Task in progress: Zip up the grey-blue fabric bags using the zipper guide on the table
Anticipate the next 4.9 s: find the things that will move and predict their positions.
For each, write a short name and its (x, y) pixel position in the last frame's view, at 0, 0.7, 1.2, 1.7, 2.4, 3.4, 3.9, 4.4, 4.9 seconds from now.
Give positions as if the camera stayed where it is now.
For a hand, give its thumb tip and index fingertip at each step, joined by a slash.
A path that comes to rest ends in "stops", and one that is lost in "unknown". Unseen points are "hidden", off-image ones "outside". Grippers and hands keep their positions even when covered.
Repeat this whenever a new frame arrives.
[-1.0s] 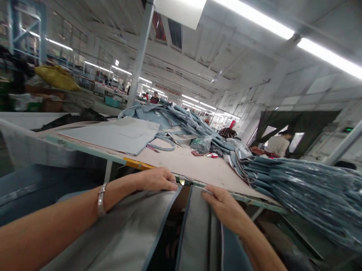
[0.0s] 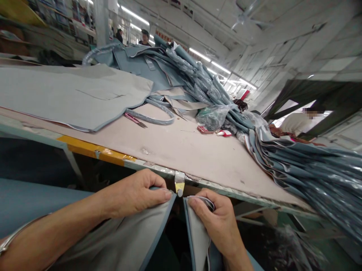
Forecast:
grey-blue fabric zipper bag: (150, 241) (154, 233) (156, 233) (160, 231) (164, 225) (166, 216) (164, 220) (165, 221) (169, 221)
left hand: (174, 197)/(157, 205) (175, 196)/(158, 205) (176, 192)/(158, 202) (178, 189)/(163, 200) (179, 186)/(166, 199) (177, 187)/(162, 196) (178, 190)/(163, 196) (178, 188)/(163, 196) (177, 184)/(164, 196)
right hand: (191, 197)/(193, 210) (187, 196)/(190, 210) (187, 191)/(189, 204) (187, 188)/(188, 201) (188, 186)/(188, 199) (187, 189)/(189, 201) (187, 191)/(189, 205) (187, 190)/(188, 203) (187, 186)/(188, 200)

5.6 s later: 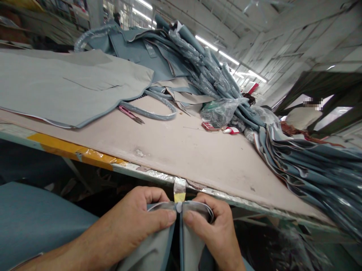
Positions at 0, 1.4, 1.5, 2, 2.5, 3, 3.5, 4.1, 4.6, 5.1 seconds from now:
grey-blue fabric zipper bag: (163, 250) (164, 250) (164, 250) (167, 247) (167, 243) (169, 241) (160, 267) hidden hidden hidden
left hand: (178, 213)/(164, 218) (183, 218)/(165, 217) (182, 215)/(166, 217) (184, 209)/(167, 213) (178, 204)/(163, 211) (180, 190)/(171, 201) (187, 200)/(177, 206) unknown
right hand: (185, 210)/(189, 220) (183, 212)/(190, 223) (183, 212)/(190, 223) (182, 206)/(191, 221) (184, 203)/(188, 218) (190, 189)/(193, 208) (194, 215)/(194, 214) unknown

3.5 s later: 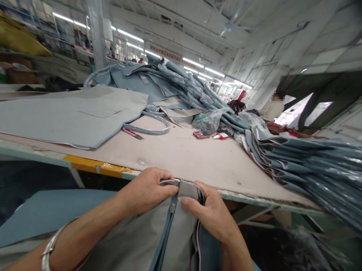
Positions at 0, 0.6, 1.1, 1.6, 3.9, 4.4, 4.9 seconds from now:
grey-blue fabric zipper bag: (161, 237) outside hidden hidden hidden hidden hidden
left hand: (178, 190)/(172, 197) outside unknown
right hand: (184, 201)/(185, 202) outside unknown

